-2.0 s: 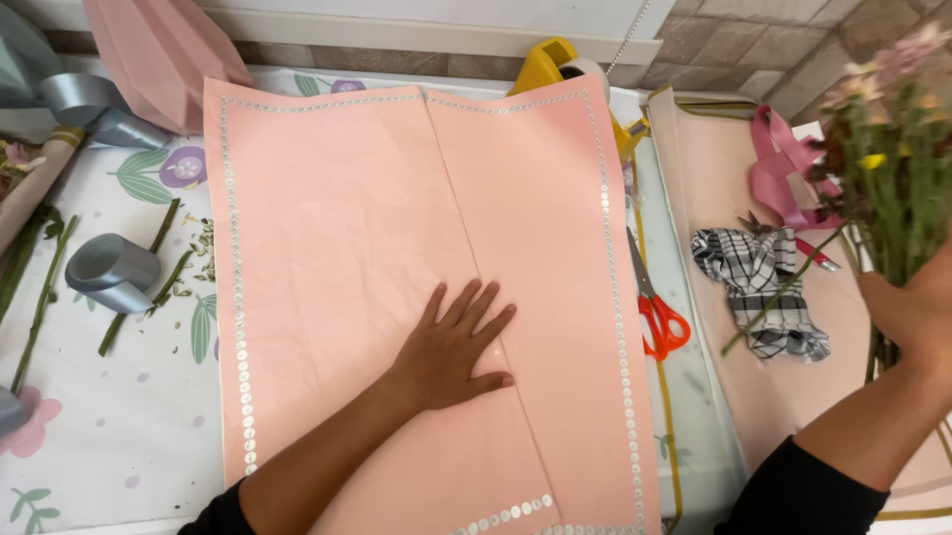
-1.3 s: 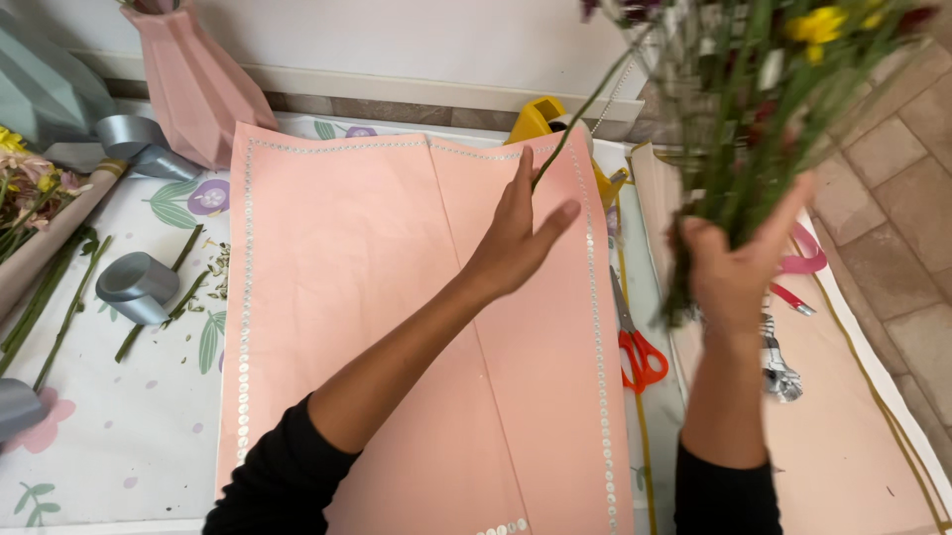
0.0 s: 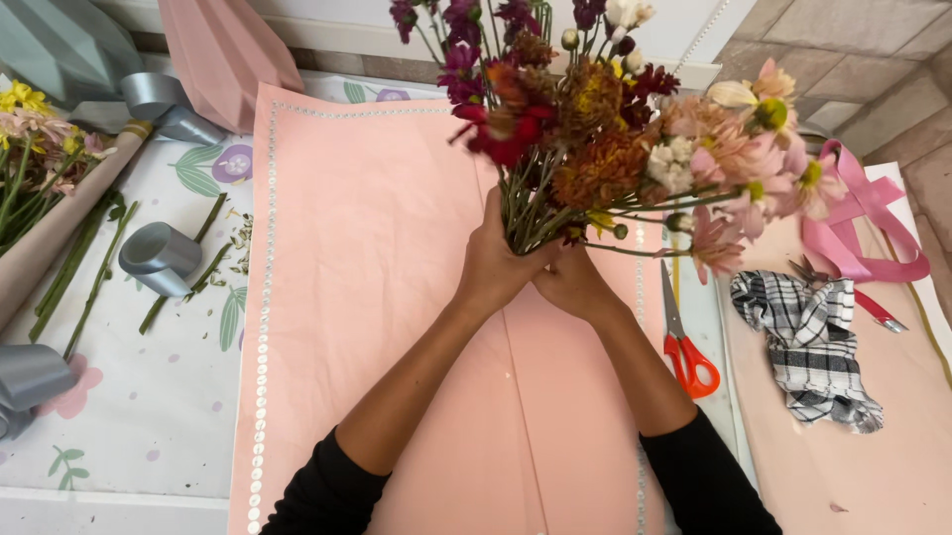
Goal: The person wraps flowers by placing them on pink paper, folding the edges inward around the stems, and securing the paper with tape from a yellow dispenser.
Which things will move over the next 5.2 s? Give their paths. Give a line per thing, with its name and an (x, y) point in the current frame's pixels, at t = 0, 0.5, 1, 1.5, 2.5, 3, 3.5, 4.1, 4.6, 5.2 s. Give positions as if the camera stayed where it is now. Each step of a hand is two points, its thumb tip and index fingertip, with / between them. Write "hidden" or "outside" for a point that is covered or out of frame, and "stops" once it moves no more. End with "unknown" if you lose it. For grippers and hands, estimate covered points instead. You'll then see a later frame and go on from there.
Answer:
bunch of mixed flowers: (580, 149) (526, 114) (488, 113) (449, 149) (458, 174) (464, 182) (463, 184) (459, 181) (458, 181) (462, 197)
pink wrapping paper with silver dotted border: (454, 320) (454, 320) (454, 320) (454, 320) (454, 320) (454, 320) (447, 327) (425, 327) (418, 322) (421, 310)
yellow tape dispenser: (604, 114) (604, 114) (604, 114) (604, 114) (604, 114) (604, 114) (604, 114) (604, 114) (604, 114) (632, 138)
left hand: (562, 245)/(521, 179) (537, 222)/(513, 192) (509, 217)/(495, 190) (490, 238)/(473, 241) (477, 267)/(428, 217) (465, 268)/(427, 218) (462, 266)/(429, 218) (465, 263)/(429, 215) (499, 297)/(497, 272) (522, 372)/(524, 351)
right hand: (527, 266)/(523, 230) (509, 292)/(517, 220) (511, 284)/(502, 252) (589, 254)/(583, 249) (690, 249)/(695, 257) (634, 346)/(663, 323) (621, 359)/(653, 300) (495, 331)/(505, 272) (503, 304)/(503, 264) (639, 180)/(716, 159)

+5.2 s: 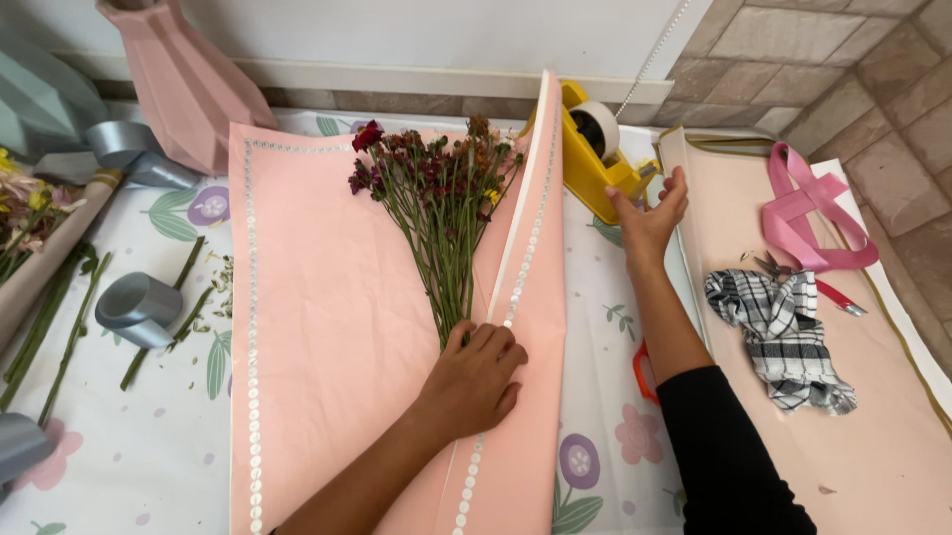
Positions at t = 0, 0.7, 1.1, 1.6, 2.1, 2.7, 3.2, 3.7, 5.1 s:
orange-handled scissors: (644, 372) (644, 372) (644, 372) (631, 351) stops
left hand: (515, 386)/(516, 366) (513, 379)/(515, 360) (513, 383)/(515, 364) (513, 384)/(513, 364) (509, 378)/(512, 367) (543, 413)/(509, 373) (558, 432)/(527, 359) (552, 412)/(516, 379) (487, 322)/(457, 268)
right hand: (608, 192)/(676, 168) (603, 188)/(657, 187) (561, 243)/(588, 208) (492, 250)/(518, 216) (485, 298)/(466, 277) (515, 284)/(500, 259) (511, 283)/(517, 251) (512, 280)/(526, 243) (509, 279)/(523, 246)

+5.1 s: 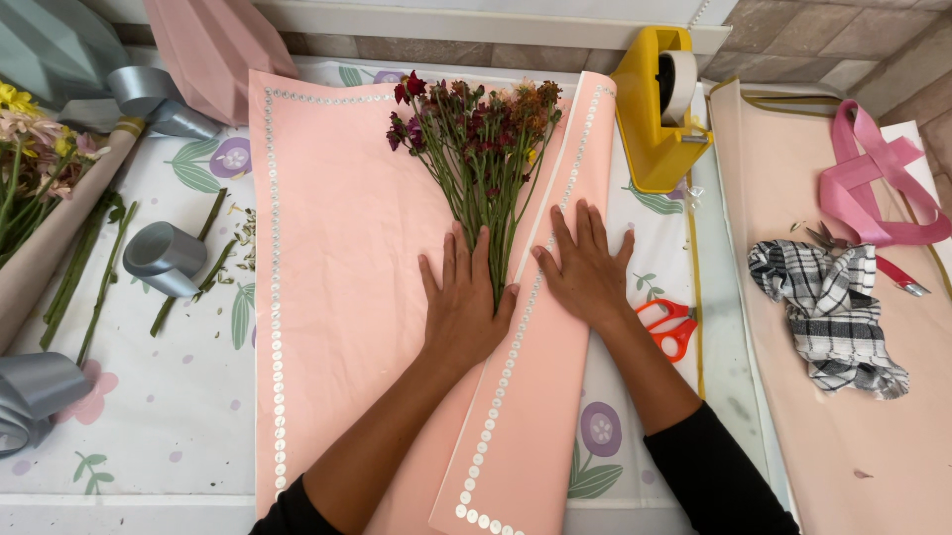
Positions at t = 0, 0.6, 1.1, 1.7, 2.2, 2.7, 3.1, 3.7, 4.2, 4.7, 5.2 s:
left hand: (512, 288)/(483, 230) (522, 295)/(477, 225) (603, 407)/(546, 355) (528, 370)/(527, 356) (507, 356)/(508, 356) (492, 372)/(487, 362) (487, 372)/(480, 367) (487, 379)/(484, 371) (509, 357)/(495, 349) (498, 356)/(484, 342) (494, 365)/(475, 353)
right hand: (537, 244)/(554, 209) (539, 244)/(555, 211) (541, 244)/(558, 208) (593, 211)/(571, 206) (598, 272)/(560, 237) (594, 254)/(576, 256) (595, 246)/(577, 230) (595, 240)/(570, 229) (592, 238)/(569, 228) (587, 240)/(570, 241) (593, 233)/(576, 237)

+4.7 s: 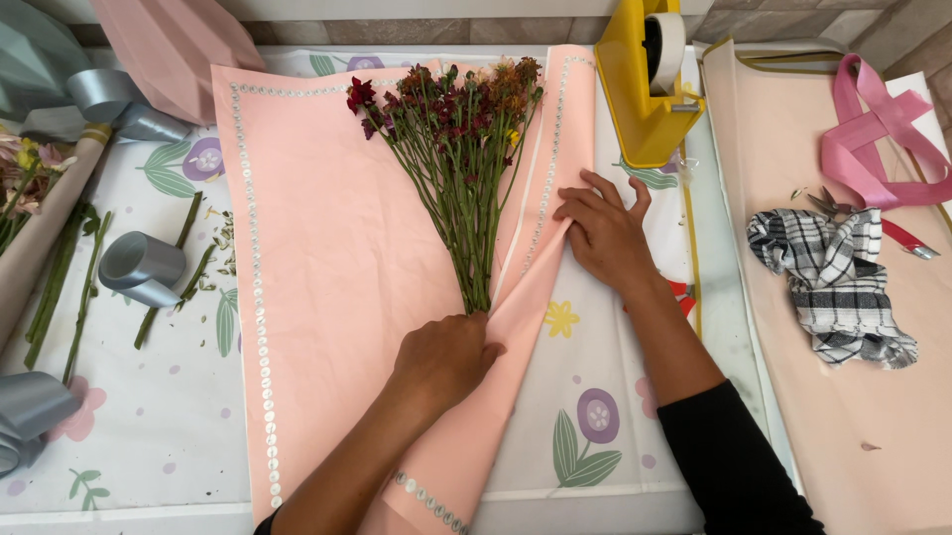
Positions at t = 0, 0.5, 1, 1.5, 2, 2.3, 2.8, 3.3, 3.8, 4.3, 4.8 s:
left hand: (489, 348)/(475, 333) (485, 356)/(467, 345) (488, 362)/(466, 354) (485, 373)/(460, 366) (481, 372)/(455, 374) (494, 379)/(463, 342) (473, 378)/(494, 293) (464, 374)/(508, 298) (534, 350)/(490, 315) (498, 349)/(485, 325) (484, 343)/(481, 319)
right hand: (577, 220)/(559, 223) (583, 213)/(566, 218) (587, 180)/(581, 191) (593, 166)/(586, 168) (594, 153)/(591, 157) (593, 143)/(592, 146) (596, 191)/(584, 184) (557, 231)/(545, 235) (556, 237)/(547, 240) (542, 222)/(520, 215) (536, 237)/(516, 231)

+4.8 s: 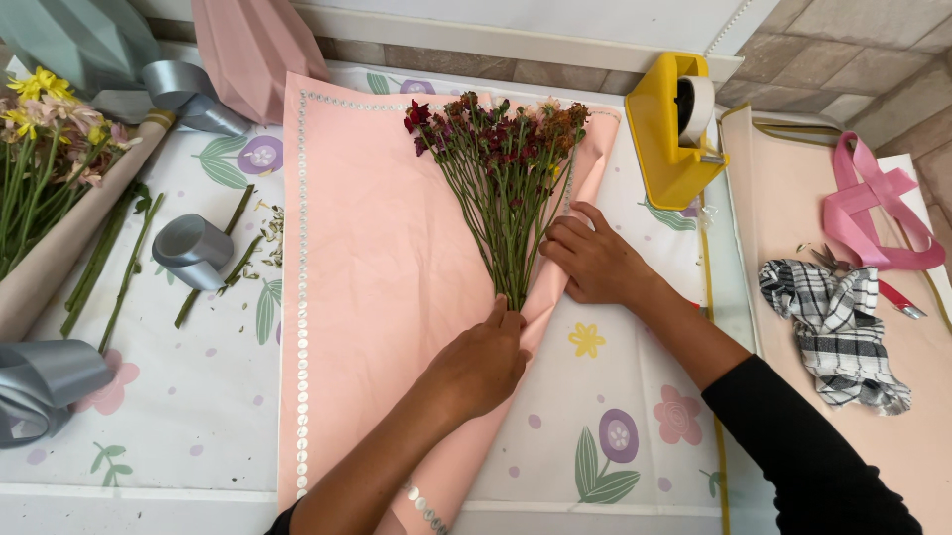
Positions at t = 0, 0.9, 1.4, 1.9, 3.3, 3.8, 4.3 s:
left hand: (519, 350)/(513, 328) (521, 292)/(496, 301) (502, 276)/(492, 282) (501, 320)/(479, 318) (518, 307)/(502, 310) (510, 305)/(487, 257) (530, 303)/(502, 266)
right hand: (564, 259)/(547, 252) (571, 270)/(551, 263) (556, 266)/(559, 266) (563, 264)/(557, 264) (557, 265)/(558, 265) (565, 268)/(556, 264) (576, 276)/(556, 266)

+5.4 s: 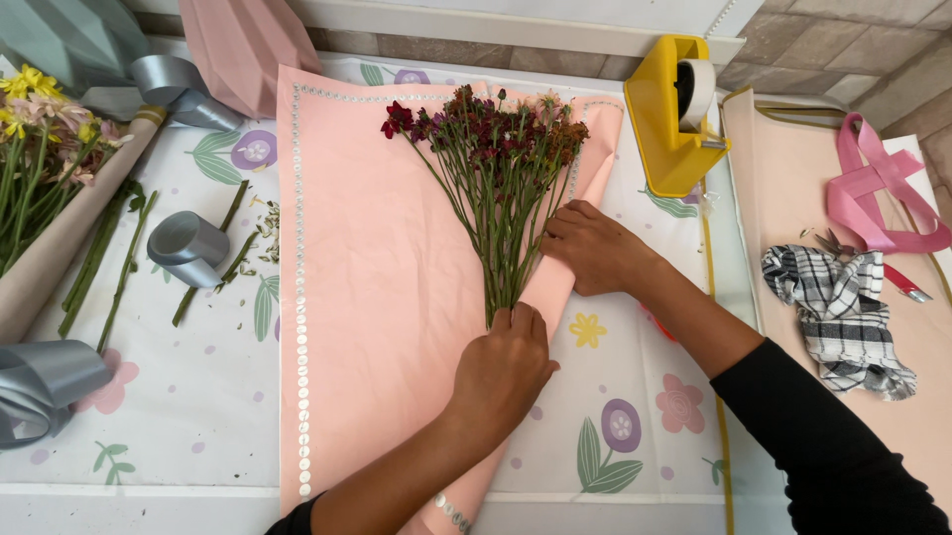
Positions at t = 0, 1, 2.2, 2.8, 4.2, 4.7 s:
pink wrapping paper with silver dotted border: (431, 297) (432, 292) (427, 290) (426, 288) (420, 281) (420, 282)
left hand: (548, 365)/(526, 327) (509, 354)/(521, 323) (528, 363)/(517, 339) (527, 346)/(519, 325) (500, 304)/(476, 244) (498, 306)/(490, 252)
right hand: (580, 266)/(554, 254) (630, 155)/(620, 157) (602, 231)/(579, 209) (553, 279)/(531, 277) (538, 268)/(502, 262) (528, 268)/(502, 275)

